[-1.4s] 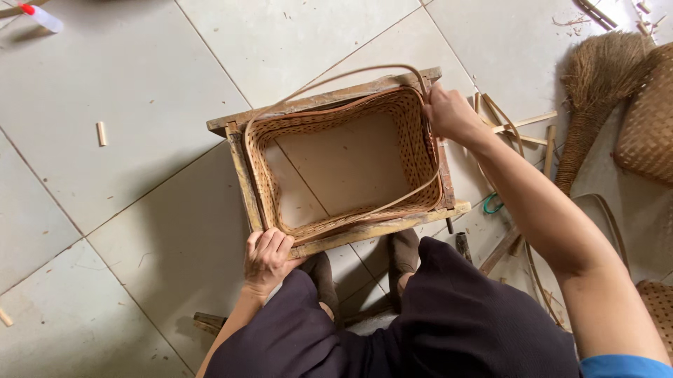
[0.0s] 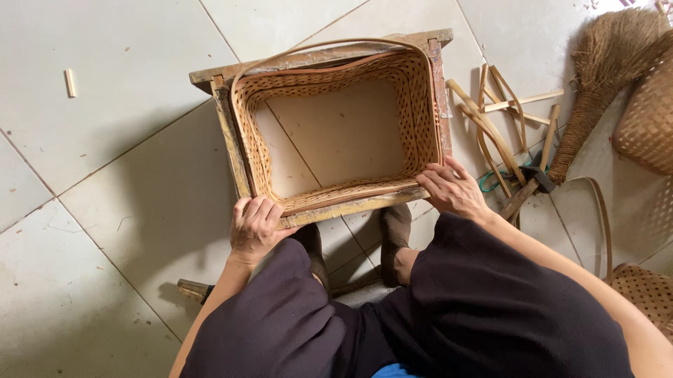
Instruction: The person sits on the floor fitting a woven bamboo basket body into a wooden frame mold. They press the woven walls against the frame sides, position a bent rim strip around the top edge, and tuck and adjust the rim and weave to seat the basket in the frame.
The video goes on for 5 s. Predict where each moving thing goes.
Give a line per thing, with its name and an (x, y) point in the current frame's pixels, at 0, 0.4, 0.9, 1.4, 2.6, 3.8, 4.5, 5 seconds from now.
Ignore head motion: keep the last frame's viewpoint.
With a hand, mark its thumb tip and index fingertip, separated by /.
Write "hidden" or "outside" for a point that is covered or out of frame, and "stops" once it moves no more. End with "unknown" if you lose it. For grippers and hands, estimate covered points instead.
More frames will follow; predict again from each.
bent bamboo rim strip: (331, 43) (333, 39) (333, 38) (332, 51) (317, 72) (328, 111) (331, 111) (341, 123)
rectangular woven bamboo basket body: (334, 131) (338, 129) (336, 130) (336, 136) (337, 141) (348, 149) (339, 152) (337, 153)
wooden frame mold: (332, 131) (335, 130) (335, 133) (333, 142) stops
left hand: (297, 227)/(278, 209) (300, 223)/(279, 203) (303, 220)/(283, 201) (307, 232)/(287, 215) (311, 238)/(288, 225) (273, 131)/(262, 116) (338, 106)/(347, 100) (345, 119)/(340, 124)
right hand: (429, 189)/(420, 176) (428, 187)/(418, 169) (425, 182)/(418, 169) (416, 190)/(430, 184) (311, 69)/(310, 58) (325, 115)/(326, 110) (449, 128)/(450, 111) (439, 121)/(440, 108)

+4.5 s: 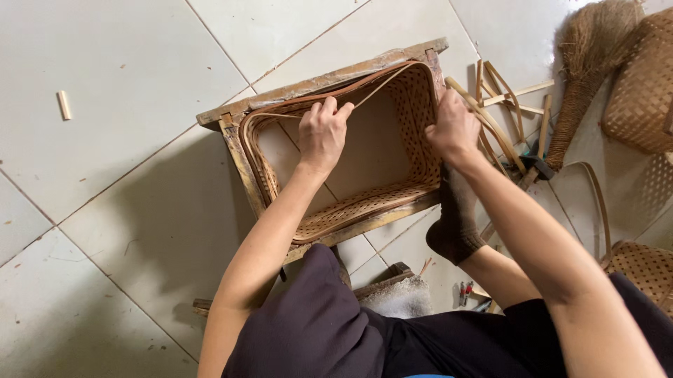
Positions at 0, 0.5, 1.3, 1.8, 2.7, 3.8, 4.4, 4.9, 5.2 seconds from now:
bent bamboo rim strip: (331, 116) (341, 127) (339, 110) (336, 119) (336, 116) (323, 116) (326, 112) (334, 107) (337, 107)
rectangular woven bamboo basket body: (342, 155) (339, 157) (343, 151) (344, 157) (340, 163) (332, 168) (342, 162) (352, 155) (356, 154)
left hand: (340, 111)/(348, 104) (346, 123)/(341, 128) (341, 118)/(341, 111) (347, 121)/(331, 72) (356, 107)/(325, 83) (364, 210)/(365, 203) (367, 224)/(366, 205) (375, 222)/(378, 193) (376, 213)/(376, 198)
right hand: (447, 125)/(446, 109) (437, 119)/(436, 106) (476, 177)/(457, 164) (385, 220)/(385, 209) (337, 228)/(333, 219) (436, 193)/(440, 188) (304, 177)/(305, 169) (256, 190)/(271, 187) (263, 186)/(273, 186)

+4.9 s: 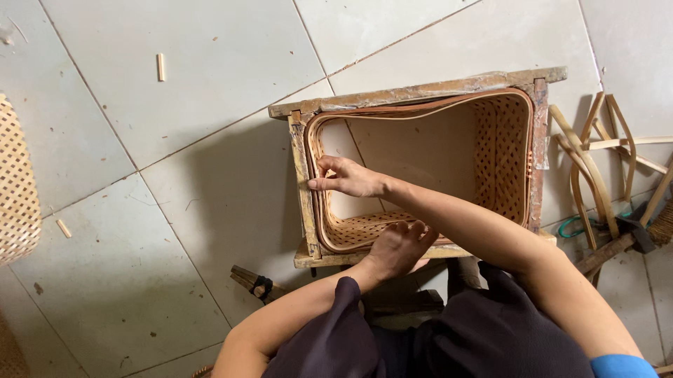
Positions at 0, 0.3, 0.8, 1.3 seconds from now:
bent bamboo rim strip: (412, 117) (416, 117) (411, 116) (396, 75)
rectangular woven bamboo basket body: (419, 170) (423, 170) (419, 170) (378, 135)
wooden frame mold: (419, 170) (419, 170) (419, 169) (396, 142)
left hand: (423, 247)/(437, 219) (428, 239)/(432, 223) (422, 257)/(432, 233) (352, 222)/(356, 173)
right hand: (311, 186)/(326, 184) (318, 185)/(329, 185) (307, 185)/(329, 178) (538, 179)/(533, 174)

